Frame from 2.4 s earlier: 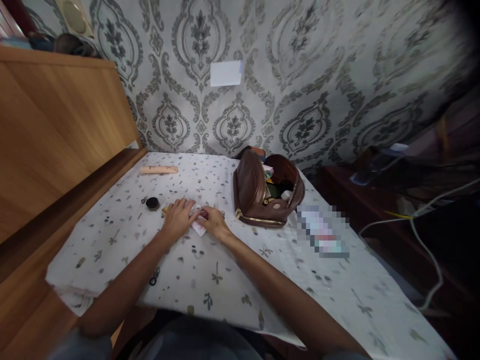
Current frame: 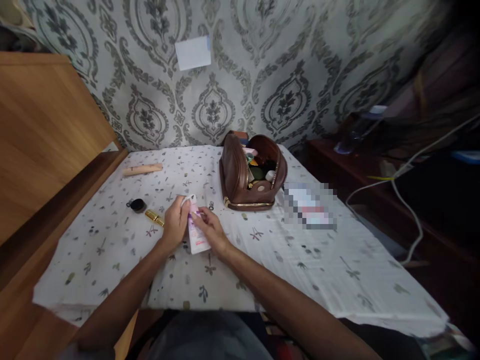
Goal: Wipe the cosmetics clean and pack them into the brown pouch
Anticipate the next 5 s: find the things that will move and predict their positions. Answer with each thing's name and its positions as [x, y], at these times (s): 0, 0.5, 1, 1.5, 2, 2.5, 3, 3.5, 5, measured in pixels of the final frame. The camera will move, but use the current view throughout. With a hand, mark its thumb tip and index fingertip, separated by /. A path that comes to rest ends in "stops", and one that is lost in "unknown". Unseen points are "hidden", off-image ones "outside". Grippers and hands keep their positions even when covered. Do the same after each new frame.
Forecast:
white tissue wipe: [189, 201] [186, 211] [205, 234] [202, 239] [186, 224] [176, 244] [169, 230] [189, 229] [174, 227]
left hand: [188, 202]/[188, 209] [189, 211]/[193, 206] [194, 236]/[204, 222] [187, 247]/[201, 232] [177, 233]/[186, 222] [170, 252]/[182, 244] [161, 237]/[171, 224] [181, 240]/[190, 224] [166, 236]/[173, 223]
right hand: [189, 215]/[191, 215] [199, 227]/[197, 215] [208, 236]/[208, 235] [210, 237]/[207, 232] [190, 209]/[185, 211] [171, 231]/[176, 222] [185, 211]/[188, 216] [201, 226]/[202, 228] [198, 241]/[200, 232]

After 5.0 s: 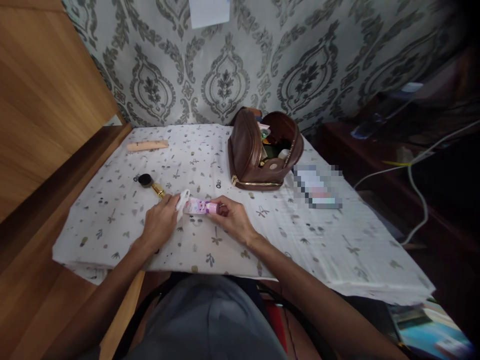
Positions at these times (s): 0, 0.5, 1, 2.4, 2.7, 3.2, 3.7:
pink and white cream tube: [201, 207] [204, 204] [215, 210] [203, 209] [205, 206] [209, 198] [214, 182]
white tissue wipe: [183, 201] [183, 201] [208, 209] [189, 205] [192, 197] [195, 190] [198, 185]
left hand: [175, 208]/[182, 197] [174, 209]/[181, 190] [196, 218]/[207, 202] [180, 211]/[187, 195] [184, 205]/[190, 185] [191, 196]/[193, 180] [213, 192]/[213, 203]
right hand: [208, 214]/[208, 206] [213, 200]/[215, 204] [208, 217]/[212, 212] [208, 209]/[211, 213] [211, 204]/[214, 211] [218, 202]/[215, 205] [218, 201]/[213, 196]

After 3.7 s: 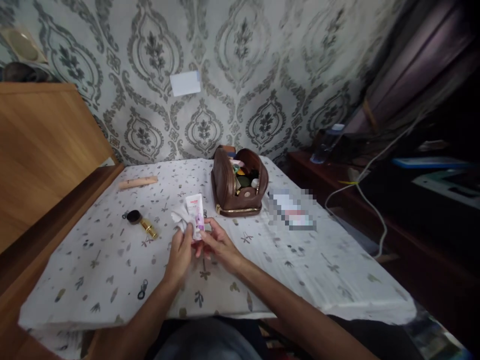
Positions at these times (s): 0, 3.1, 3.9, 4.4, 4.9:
white tissue wipe: [181, 218] [199, 202] [122, 206] [140, 227] [175, 238]
gold cosmetic tube: [149, 229] [149, 229] [149, 229] [157, 229] [168, 234]
left hand: [195, 224]/[197, 234] [208, 208]/[205, 209] [120, 207]/[123, 210] [137, 228]/[139, 225] [172, 247]/[174, 235]
right hand: [199, 231]/[197, 227] [245, 149]/[237, 151] [177, 230]/[175, 231] [154, 230]/[155, 231] [175, 240]/[179, 244]

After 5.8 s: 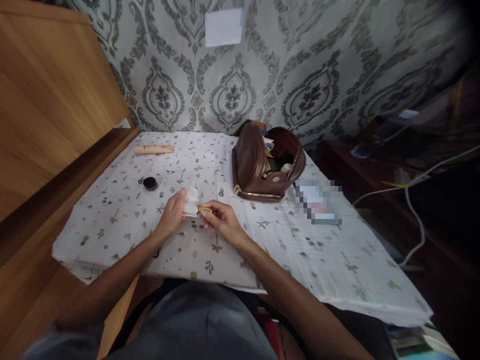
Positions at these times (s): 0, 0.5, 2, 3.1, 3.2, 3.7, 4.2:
white tissue wipe: [191, 203] [187, 194] [205, 207] [198, 192] [197, 194] [187, 203] [195, 208]
gold cosmetic tube: [203, 209] [206, 198] [211, 195] [205, 212] [206, 209] [212, 201] [210, 206]
left hand: [186, 187]/[184, 209] [191, 197]/[191, 194] [205, 215]/[206, 213] [205, 190]/[196, 205] [202, 186]/[193, 203] [198, 191]/[199, 186] [200, 194]/[195, 204]
right hand: [200, 211]/[200, 213] [207, 204]/[208, 200] [208, 206]/[206, 202] [201, 217]/[200, 212] [201, 215]/[200, 209] [208, 204]/[207, 200] [202, 208]/[203, 202]

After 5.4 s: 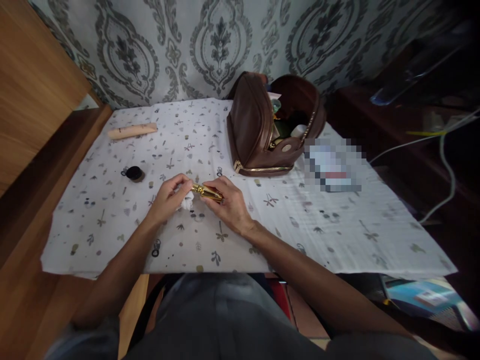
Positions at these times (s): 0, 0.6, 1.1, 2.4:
left hand: [193, 181]/[188, 192] [193, 181]/[192, 183] [187, 177]/[180, 195] [195, 186]/[194, 188]

